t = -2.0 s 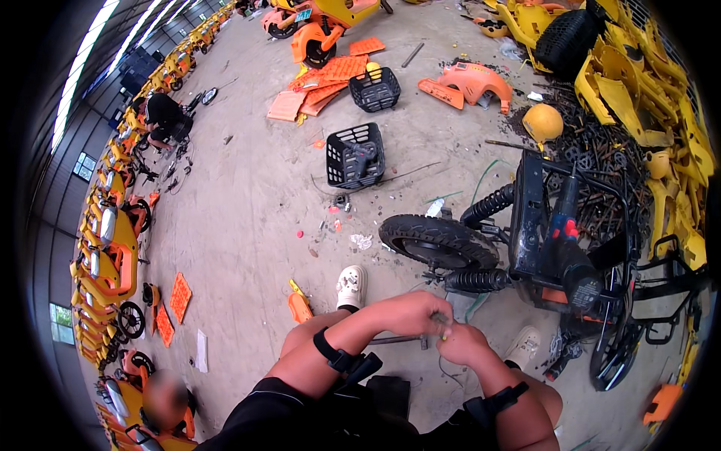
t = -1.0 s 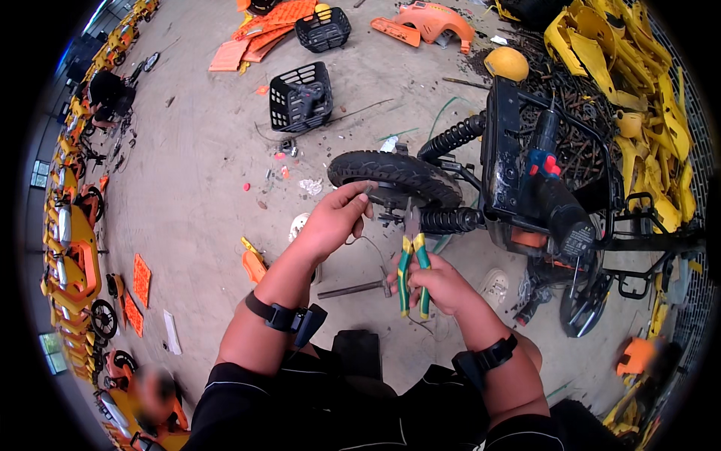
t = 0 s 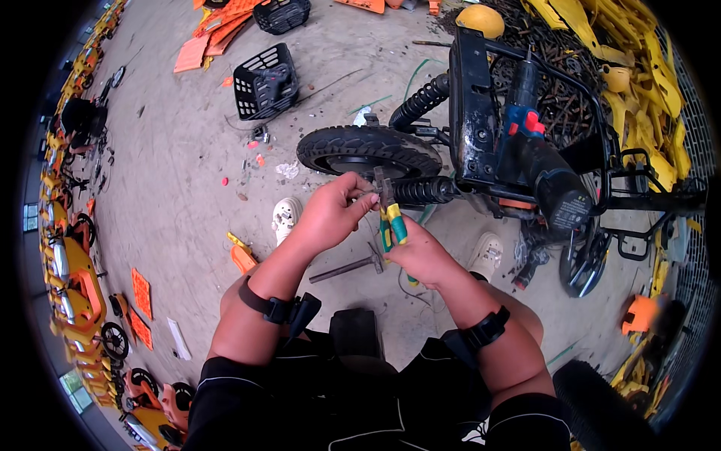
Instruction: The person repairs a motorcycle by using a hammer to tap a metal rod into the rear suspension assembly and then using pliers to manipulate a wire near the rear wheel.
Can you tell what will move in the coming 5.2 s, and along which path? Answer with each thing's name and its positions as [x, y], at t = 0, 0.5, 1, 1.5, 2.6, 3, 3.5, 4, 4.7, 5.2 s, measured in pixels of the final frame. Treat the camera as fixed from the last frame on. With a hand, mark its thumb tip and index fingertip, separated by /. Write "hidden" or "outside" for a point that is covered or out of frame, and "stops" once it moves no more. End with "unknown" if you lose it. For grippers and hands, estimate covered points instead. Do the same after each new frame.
green and yellow pliers: [392, 219] [391, 219] [396, 217] [400, 215] [402, 229] [395, 227] [398, 234] [388, 248] [393, 246] [397, 243]
thin dark wire: [365, 209] [366, 201] [372, 196] [379, 193] [378, 196] [377, 196] [378, 207] [373, 208] [381, 212] [384, 209]
left hand: [373, 197]/[369, 198] [368, 197]/[365, 194] [378, 194]/[376, 193] [383, 189]/[383, 186] [391, 192]/[398, 204] [366, 180]/[385, 198] [375, 185]/[373, 194] [374, 207]/[374, 200] [384, 217]/[379, 213] [386, 213]/[381, 208]
right hand: [389, 251]/[381, 213] [389, 254]/[383, 216] [396, 248]/[391, 204] [385, 235]/[389, 210] [391, 245]/[400, 236] [384, 243]/[394, 234] [394, 250]/[383, 229] [386, 267]/[381, 253] [392, 264]/[385, 250] [394, 262]/[387, 248]

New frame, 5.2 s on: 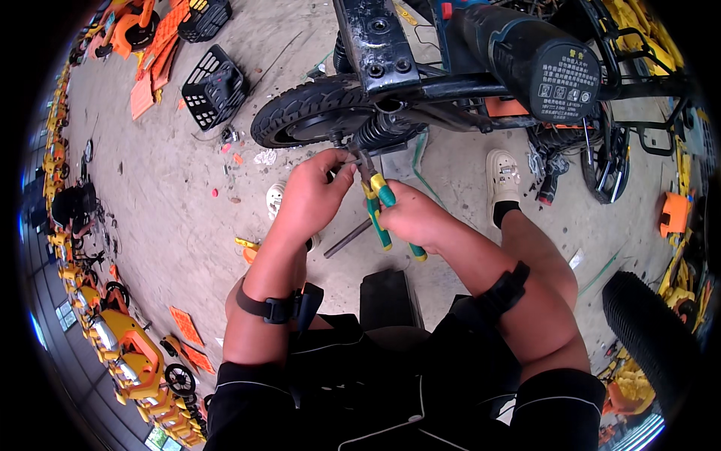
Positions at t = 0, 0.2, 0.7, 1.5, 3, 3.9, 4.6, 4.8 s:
green and yellow pliers: [380, 196] [380, 196] [372, 193] [323, 189] [378, 192] [380, 203] [384, 207] [379, 211]
left hand: [353, 168]/[347, 164] [351, 167]/[347, 164] [338, 168]/[336, 167] [294, 155]/[299, 182] [347, 166]/[334, 177] [329, 160]/[327, 162] [356, 160]/[348, 163] [348, 150]/[343, 156]
right hand: [382, 219]/[372, 205] [372, 215]/[365, 194] [357, 205]/[359, 193] [326, 220]/[333, 214] [369, 207]/[378, 219] [381, 244]/[380, 211] [388, 238]/[388, 219] [387, 239]/[384, 222]

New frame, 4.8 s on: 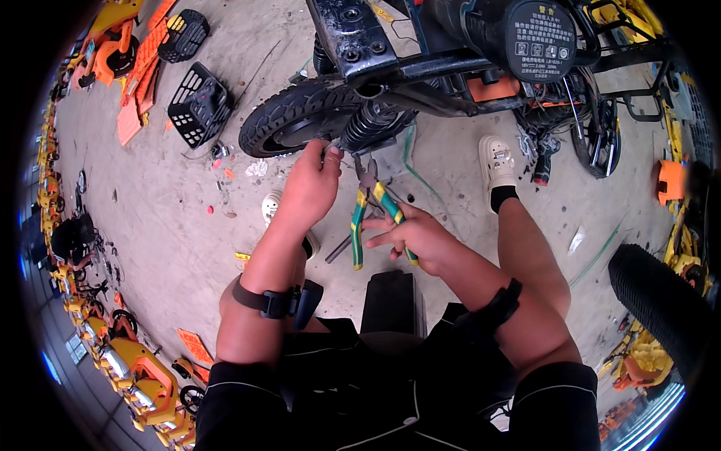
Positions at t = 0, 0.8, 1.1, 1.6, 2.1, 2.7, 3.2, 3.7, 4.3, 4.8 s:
green and yellow pliers: [374, 206] [347, 215] [344, 213] [352, 203] [347, 201] [347, 193] [365, 197] [362, 205] [358, 184] [341, 187]
thin dark wire: [344, 163] [319, 189] [308, 177] [313, 164] [305, 186] [300, 181] [322, 177] [336, 160] hidden hidden
left hand: [337, 149]/[332, 156] [314, 145]/[329, 155] [301, 145]/[307, 147] [316, 167]/[310, 166] [312, 186]/[305, 187] [309, 181]/[305, 180] [332, 178]/[329, 180] [342, 173]/[346, 172] [333, 145]/[320, 167] [312, 146]/[304, 176]
right hand: [385, 234]/[380, 218] [373, 244]/[360, 227] [370, 249]/[346, 225] [368, 236]/[352, 216] [366, 239]/[350, 215] [354, 227]/[351, 177] [371, 233]/[361, 190] [375, 237]/[363, 183] [369, 226]/[361, 207] [357, 227]/[351, 217]

